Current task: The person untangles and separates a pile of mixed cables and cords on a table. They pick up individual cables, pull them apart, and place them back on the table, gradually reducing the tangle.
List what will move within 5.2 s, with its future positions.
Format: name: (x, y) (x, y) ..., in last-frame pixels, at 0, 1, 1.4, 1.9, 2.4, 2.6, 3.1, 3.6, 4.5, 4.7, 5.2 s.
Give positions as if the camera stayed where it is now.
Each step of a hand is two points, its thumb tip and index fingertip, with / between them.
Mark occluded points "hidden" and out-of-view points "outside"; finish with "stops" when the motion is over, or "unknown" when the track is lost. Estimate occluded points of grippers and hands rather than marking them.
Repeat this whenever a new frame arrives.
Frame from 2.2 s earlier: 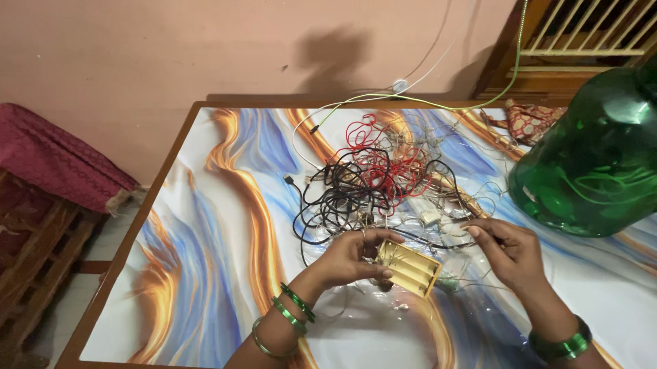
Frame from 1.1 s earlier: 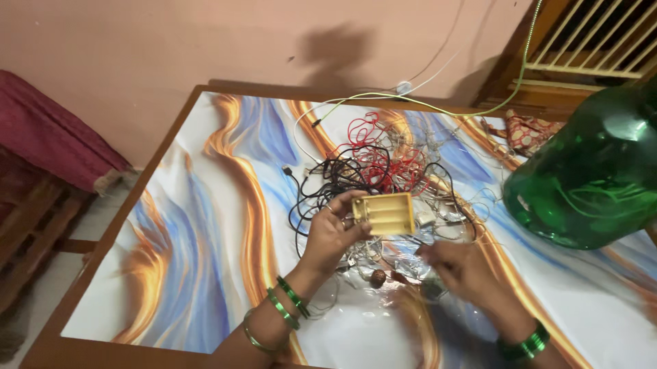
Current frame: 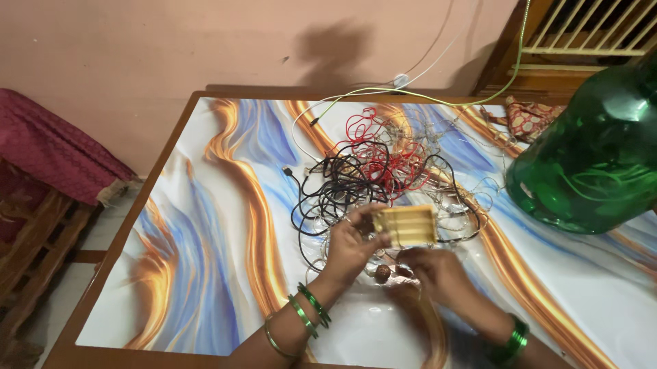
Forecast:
yellow battery holder with thin wire: (406, 225) (407, 218) (410, 252) (412, 228) (414, 236) (416, 238) (415, 239) (415, 237) (415, 237) (414, 236) (420, 233)
left hand: (389, 237)/(383, 208) (393, 228)/(382, 201) (387, 252)/(401, 237) (396, 240)/(391, 220) (409, 252)/(401, 229) (418, 261)/(412, 237) (420, 262)/(414, 238) (412, 255)/(407, 234) stops
right hand: (408, 263)/(397, 254) (410, 273)/(404, 264) (443, 247)/(436, 243) (413, 261)/(413, 256) (425, 243)/(432, 228) (424, 241)/(435, 227) (426, 245)/(430, 233) (422, 249)/(425, 233) (417, 250)/(419, 233) (421, 249)/(417, 234) (423, 247)/(419, 235)

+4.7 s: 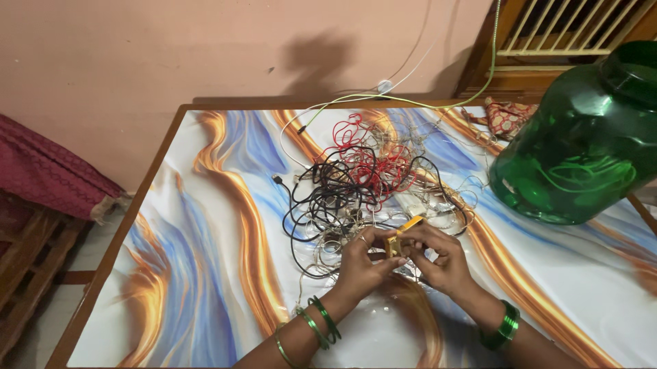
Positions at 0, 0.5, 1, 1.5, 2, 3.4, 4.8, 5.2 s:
left hand: (404, 261)/(395, 236) (403, 258)/(395, 234) (393, 251)/(387, 228) (392, 248)/(392, 225) (390, 248)/(388, 227) (387, 244)/(390, 224) (372, 232)/(366, 233) (369, 249)/(365, 236)
right hand: (408, 250)/(403, 236) (410, 248)/(404, 237) (406, 258)/(400, 250) (406, 254)/(401, 246) (404, 256)/(398, 242) (414, 264)/(411, 225) (643, 59)/(656, 62) (433, 243)/(432, 224)

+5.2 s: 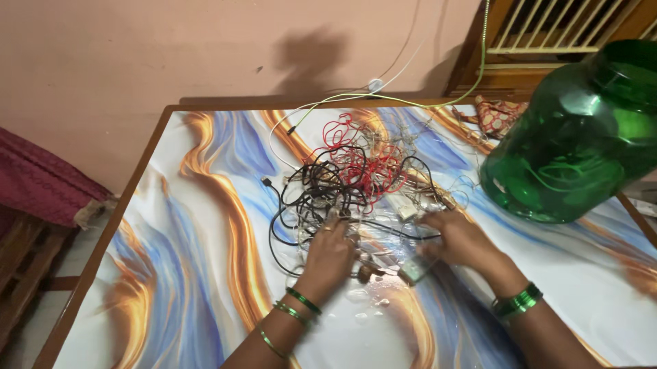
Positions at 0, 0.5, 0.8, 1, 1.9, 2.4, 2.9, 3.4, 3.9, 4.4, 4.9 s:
short black USB cable: (406, 235) (406, 235) (406, 235) (436, 237) (464, 288) (389, 276) (405, 276) (428, 210) (352, 304) (410, 260) (480, 244)
long black cable: (328, 184) (307, 182) (299, 185) stops
looped black USB cable: (283, 217) (252, 213) (246, 215) stops
white and green battery box: (418, 266) (418, 266) (373, 255) hidden hidden (361, 259) stops
string lights with small white box: (403, 207) (399, 211) (374, 220) stops
pale cord with brown beads: (364, 273) (294, 261) (285, 268) stops
left hand: (358, 252)/(353, 239) (296, 229)/(302, 226) (363, 249)/(363, 235) (385, 242)/(391, 224) (406, 268)/(404, 249) (406, 315)/(414, 266) (412, 301)/(407, 292) (307, 209)/(304, 207) (388, 269)/(383, 263) (378, 258)/(370, 251) (317, 216)/(311, 213)
right hand: (423, 246)/(421, 226) (490, 216)/(478, 202) (410, 245)/(409, 229) (410, 241)/(422, 241) (413, 267)/(400, 240) (527, 301)/(517, 307) (507, 223)/(490, 235) (536, 197)/(533, 196) (410, 285)/(400, 260) (462, 246)/(454, 238) (548, 207)/(545, 202)

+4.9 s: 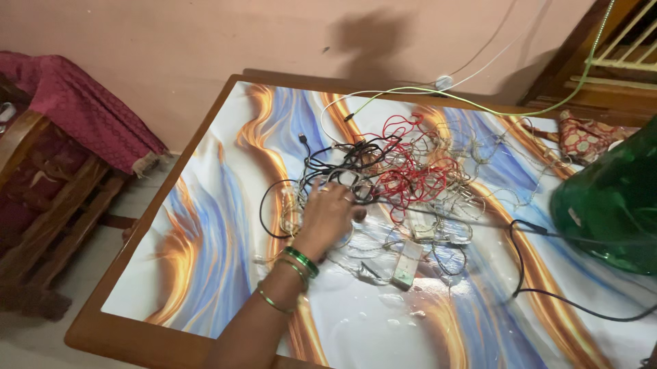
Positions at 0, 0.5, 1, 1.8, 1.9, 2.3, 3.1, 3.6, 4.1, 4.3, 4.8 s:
short black USB cable: (544, 277) (503, 252) (490, 235) (534, 306) (544, 309) (508, 293) (497, 306) (448, 265) (427, 256) (400, 239) (432, 272)
left hand: (359, 209)/(353, 205) (375, 231)/(378, 216) (398, 257)/(404, 245) (418, 279)/(424, 269) (425, 295)/(427, 289) (390, 225)/(395, 226) (386, 229)/(403, 232) (418, 274)/(417, 264) (410, 250)/(421, 260) (409, 245)/(415, 216) (421, 267)/(429, 292)
right hand: (630, 248)/(626, 242) (560, 247)/(559, 226) (489, 262)/(487, 245) (455, 274)/(451, 263) (457, 270)/(454, 259) (417, 307)/(412, 288) (419, 311)/(413, 291) (467, 275)/(462, 259) (448, 288)/(440, 275) (428, 305)/(422, 285) (460, 274)/(455, 262)

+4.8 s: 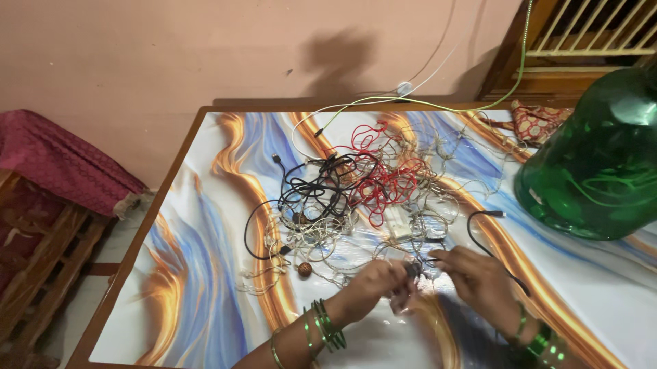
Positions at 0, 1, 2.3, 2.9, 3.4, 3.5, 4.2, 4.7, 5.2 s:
short black USB cable: (414, 270) (386, 243) (406, 294) (411, 281) (490, 213) (633, 102) hidden hidden hidden
string lights with small white box: (398, 223) (398, 223) (398, 223) (398, 223) (398, 223) (398, 223) (398, 223) (398, 223) (430, 222)
left hand: (402, 266)/(413, 290) (388, 257)/(396, 234) (414, 314)/(407, 307) (407, 294)/(410, 298) (409, 271)/(407, 255) (401, 275)/(400, 260) (371, 242)/(364, 234) (374, 254)/(369, 219) (337, 230)/(331, 209)
right hand: (440, 268)/(434, 257) (413, 307)/(409, 297) (437, 302)/(421, 290) (424, 311)/(420, 257) (520, 210)/(507, 206) (650, 132)/(635, 122) unknown

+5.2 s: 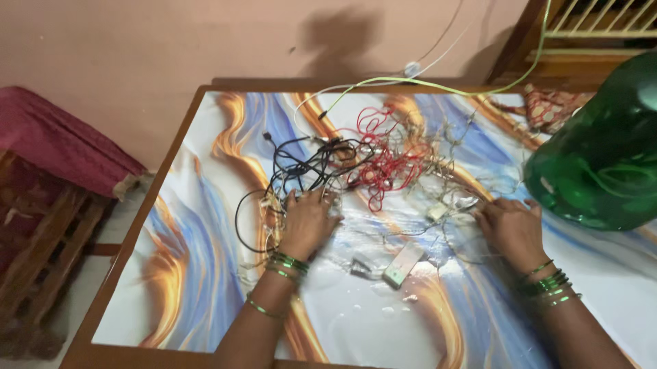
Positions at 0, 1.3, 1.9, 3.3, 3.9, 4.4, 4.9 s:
long black cable: (316, 164) (321, 135) (407, 238) (459, 196) (450, 216) (425, 224) (420, 226)
looped black USB cable: (263, 197) (287, 214) stops
left hand: (339, 216)/(333, 195) (280, 41)/(274, 65) (434, 311)/(439, 299) (243, 156)/(252, 149) (230, 164)/(218, 168) (258, 197)/(240, 185) (326, 205)/(314, 178)
right hand: (470, 217)/(477, 211) (434, 258)/(427, 245) (423, 290)/(413, 239) (554, 219)/(586, 179) (594, 216)/(595, 201) (518, 217)/(566, 170) (471, 235)/(479, 199)

